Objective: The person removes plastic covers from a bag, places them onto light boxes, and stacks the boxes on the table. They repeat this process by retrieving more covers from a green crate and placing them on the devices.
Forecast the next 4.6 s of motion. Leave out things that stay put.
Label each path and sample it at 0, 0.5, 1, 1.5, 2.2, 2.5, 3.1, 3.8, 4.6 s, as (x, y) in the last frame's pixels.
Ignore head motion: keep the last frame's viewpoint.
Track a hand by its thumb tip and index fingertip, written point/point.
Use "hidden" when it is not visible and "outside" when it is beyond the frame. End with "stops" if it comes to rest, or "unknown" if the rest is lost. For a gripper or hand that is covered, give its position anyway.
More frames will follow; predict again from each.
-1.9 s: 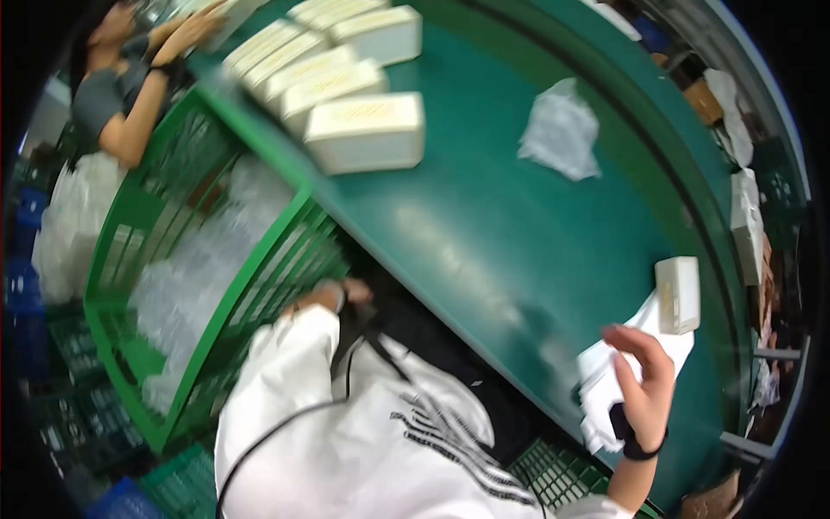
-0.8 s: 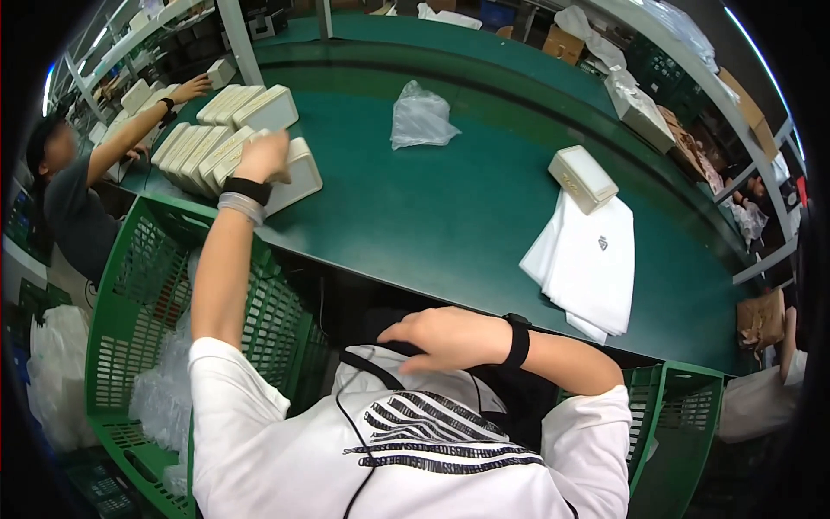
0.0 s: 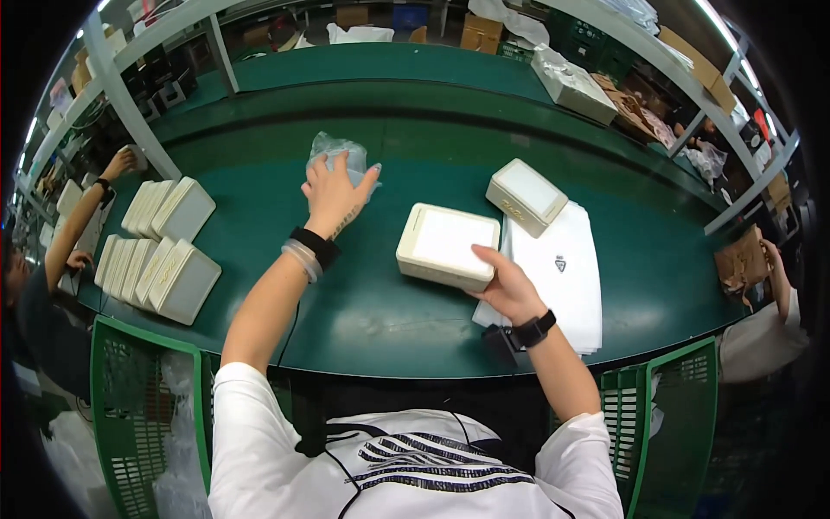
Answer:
cream light box: (447, 247) (432, 196) (425, 183) (437, 185) stops
cream light box: (185, 282) (186, 279) (184, 279) (331, 333) (457, 252) (473, 256) stops
cream light box: (161, 274) (161, 274) (161, 274) (161, 274) (233, 268) (370, 259) (379, 252) stops
clear plastic bag: (341, 163) (335, 174) (335, 174) (335, 174) (335, 174) (335, 174) (334, 164) (480, 216) (226, 405)
left hand: (373, 174)/(337, 149) (185, 299)/(162, 251) (183, 315)/(163, 263) (295, 302)/(300, 283) (221, 263)/(225, 243) (368, 235)/(365, 234) (341, 185)/(299, 181) (376, 243)/(439, 231) (182, 426)/(184, 425)
right hand: (478, 242)/(466, 241) (440, 222)/(450, 164) (426, 215)/(424, 151) (381, 352)/(315, 302) (483, 283)/(462, 231) (497, 289)/(478, 234) (485, 266)/(484, 204) (547, 213)/(457, 129) (452, 268)/(449, 236)

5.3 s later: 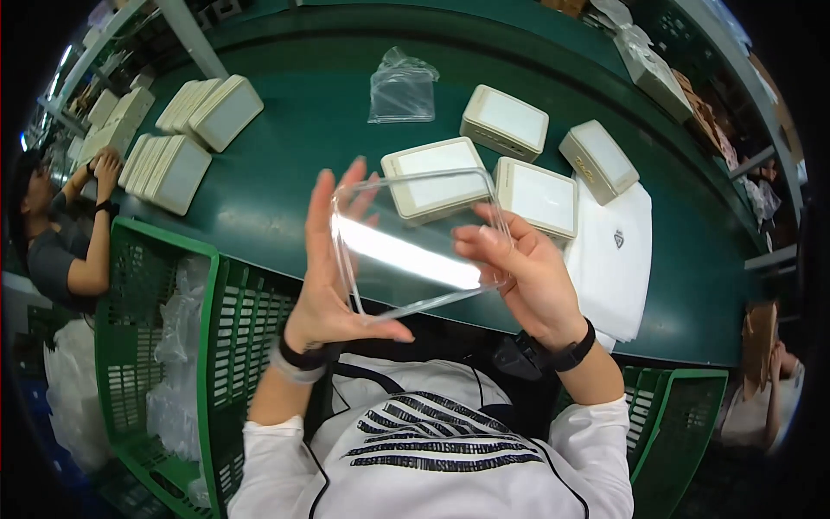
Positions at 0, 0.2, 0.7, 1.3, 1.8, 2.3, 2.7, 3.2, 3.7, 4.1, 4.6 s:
clear plastic cover: (419, 244) (435, 260) (478, 221) (502, 281) (499, 253) (534, 193) (530, 194) (582, 167) (444, 254) stops
clear plastic cover: (419, 244) (433, 258) (350, 251) (319, 310) (338, 301) (424, 264) (444, 240) (448, 250) (380, 306) (406, 290) (468, 288)
left hand: (408, 350)/(321, 172) (411, 340)/(353, 175) (324, 300)/(327, 160) (237, 271)/(377, 274) (244, 269)/(393, 242) (449, 311)/(472, 193) (499, 252)/(477, 175) (471, 288)/(479, 192) (350, 261)/(436, 290) (444, 310)/(433, 224) (515, 297)/(493, 221)
right hand: (487, 228)/(474, 204) (509, 294)/(524, 181) (521, 318)/(563, 170) (532, 365)/(615, 217) (532, 339)/(603, 202) (567, 232)/(577, 163) (561, 232)/(566, 164) (614, 226)/(612, 167) (535, 260)/(528, 203) (501, 158)/(500, 159) (490, 155)/(501, 171)

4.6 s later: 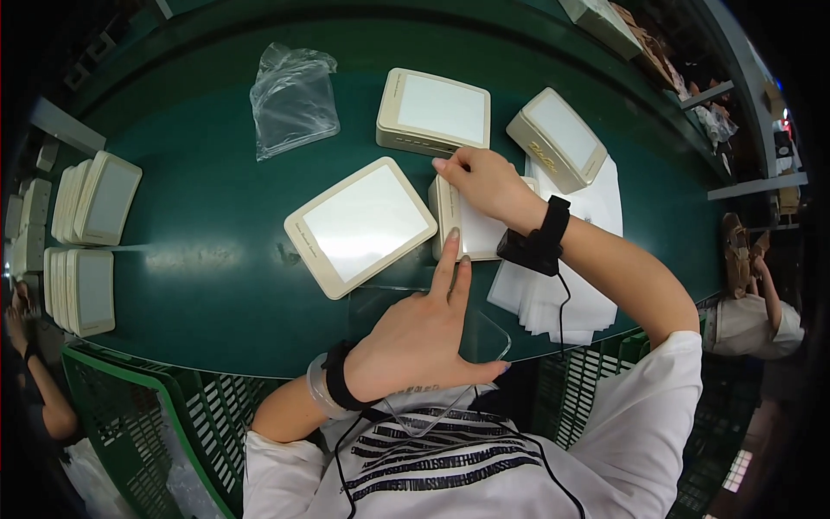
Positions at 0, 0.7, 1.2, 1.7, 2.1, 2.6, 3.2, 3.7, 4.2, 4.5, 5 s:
clear plastic cover: (396, 311) (396, 311) (396, 311) (415, 337) (504, 225) (501, 217) (498, 236) stops
clear plastic cover: (438, 363) (443, 367) (420, 398) (359, 456) (437, 401) (467, 325) (456, 396) (367, 234) (381, 243) (363, 241) (367, 236)
left hand: (493, 367)/(452, 267) (499, 365)/(459, 263) (469, 390)/(432, 277) (343, 426)/(362, 356) (463, 399)/(431, 271) (493, 318)/(433, 213) (485, 417)/(438, 308) (415, 252)/(377, 153) (356, 281)/(294, 168) (347, 305)/(291, 207) (353, 295)/(298, 198)
right hand: (434, 168)/(450, 181) (433, 168)/(441, 179) (457, 144)/(453, 141) (445, 374)/(430, 324) (537, 263)/(526, 192) (532, 259)/(516, 172) (524, 285)/(519, 200) (514, 297)/(503, 231) (439, 232)/(406, 145) (437, 244)/(380, 157) (462, 251)/(419, 147)

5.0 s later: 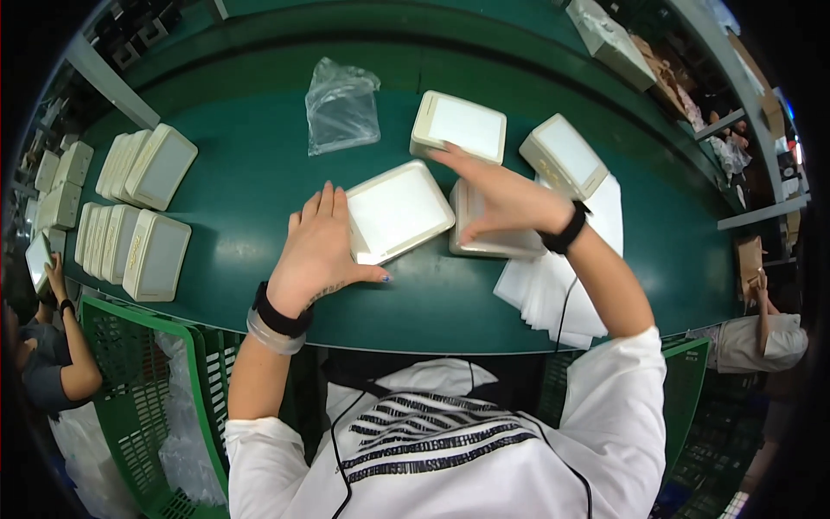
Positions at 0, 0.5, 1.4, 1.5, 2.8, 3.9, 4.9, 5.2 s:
clear plastic bag: (342, 106) (342, 106) (342, 106) (342, 106) (511, 161) (328, 317) hidden hidden
clear plastic cover: hidden hidden hidden hidden (563, 152) (424, 259) (419, 338) (429, 326)
clear plastic cover: hidden hidden hidden hidden (560, 151) (423, 258) (414, 335) (418, 330)
left hand: (373, 271)/(337, 185) (281, 215)/(222, 166) (247, 171)/(225, 181) (255, 158)/(226, 170) (454, 235)/(471, 189) (324, 332)/(310, 299) (415, 424)/(255, 239) (405, 420)/(261, 228)
right hand: (468, 241)/(438, 153) (523, 277)/(502, 205) (520, 254)/(509, 197) (520, 254)/(509, 197) (539, 299)/(456, 145) (506, 219)/(463, 159) (495, 366)/(520, 200) (495, 371)/(501, 212)

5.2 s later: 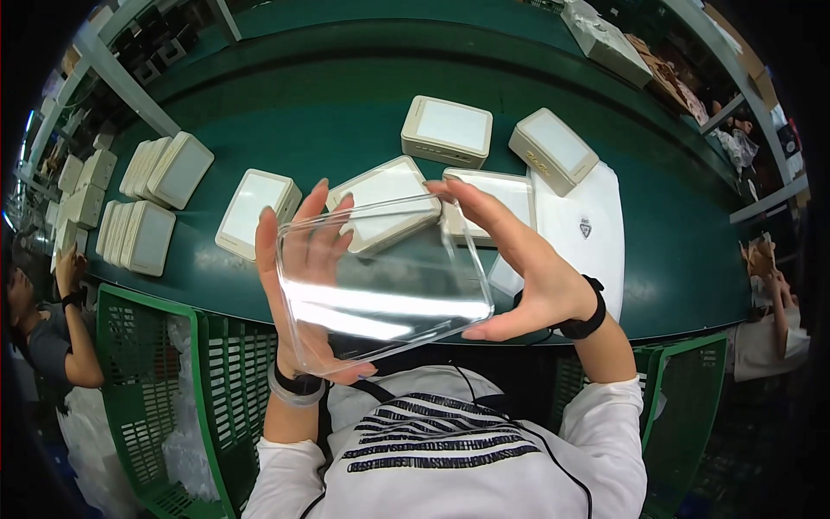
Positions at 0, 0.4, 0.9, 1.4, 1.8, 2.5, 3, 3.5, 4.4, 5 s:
cream light box: (490, 208) (490, 208) (490, 208) (490, 208) (490, 208) (490, 208) (490, 208) (490, 208) (424, 107) (445, 121)
cream light box: (383, 205) (383, 205) (383, 205) (383, 205) (383, 205) (383, 205) (383, 205) (383, 205) (383, 205) (452, 83)
clear plastic cover: (490, 204) (490, 204) (490, 204) (490, 204) (490, 204) (490, 204) (490, 204) (490, 204) (422, 94) hidden
clear plastic cover: (383, 202) (383, 202) (383, 202) (383, 202) (383, 202) (383, 202) (383, 202) (383, 202) (383, 202) (451, 74)
clear plastic cover: (386, 279) (422, 268) (428, 252) (450, 126) (446, 126) (443, 123) (443, 134) (446, 122) hidden hidden
clear plastic cover: (379, 285) (359, 306) (353, 306) (312, 122) (349, 136) (356, 136) (360, 140) (351, 124) (245, 158) (318, 163)
left hand: (365, 376)/(250, 201) (399, 370)/(299, 220) (377, 376)/(351, 219) (312, 156)/(371, 90) (344, 174)/(403, 120) (353, 169)/(407, 111) (358, 171)/(407, 123) (357, 153)/(404, 97) (262, 214)/(236, 87) (322, 123)/(328, 90)
right hand: (471, 342)/(453, 174) (508, 338)/(536, 151) (494, 312)/(492, 169) (477, 159)/(483, 98) (473, 168)/(481, 104) (477, 166)/(482, 108) (478, 169)/(478, 118) (485, 160)/(489, 103) (431, 163)/(411, 86) (455, 109)/(449, 48)

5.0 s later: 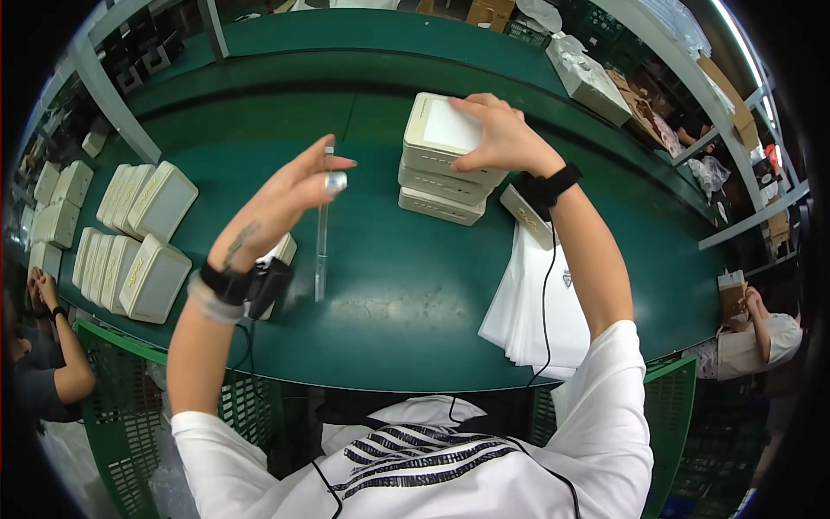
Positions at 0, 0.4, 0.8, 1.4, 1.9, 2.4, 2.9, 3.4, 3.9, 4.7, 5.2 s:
cream light box: (441, 204) (441, 204) (425, 190) (442, 194) stops
cream light box: (445, 176) (445, 176) (429, 160) (448, 170) stops
cream light box: (454, 136) (452, 141) (433, 120) (457, 136) stops
cream light box: (270, 270) (270, 270) (270, 270) (253, 273) (456, 283) (456, 283) (452, 277) (456, 272) (443, 92) (460, 108) (460, 108)
cream light box: (154, 279) (154, 279) (154, 279) (154, 279) (154, 279) (154, 279) (154, 279) (154, 279) (154, 279) (391, 294) (449, 287)
clear plastic cover: (454, 126) (453, 130) (436, 106) (464, 118) (464, 118) (464, 118) (464, 118) (464, 118) hidden hidden hidden
clear plastic cover: (323, 227) (365, 177) (365, 179) (251, 382) (433, 357) (515, 330) (465, 280) (462, 272) (444, 79) (464, 94) (464, 94)
left hand: (334, 189)/(331, 139) (339, 132)/(381, 150) (346, 140)/(380, 137) (203, 347)/(226, 308) (436, 348)/(420, 261) (466, 345)/(503, 225) (405, 312)/(415, 222) (418, 311)/(419, 230) (419, 99)/(414, 65) (396, 292)/(406, 266) (254, 165)/(238, 132)
right hand: (458, 168)/(455, 99) (520, 163)/(508, 166) (501, 131)/(452, 141) (274, 247)/(280, 216) (496, 313)/(511, 277) (491, 357)/(520, 266) (482, 319)/(488, 242) (480, 320)/(483, 250) (489, 122)/(474, 74) (432, 343)/(387, 295) (479, 321)/(460, 257)

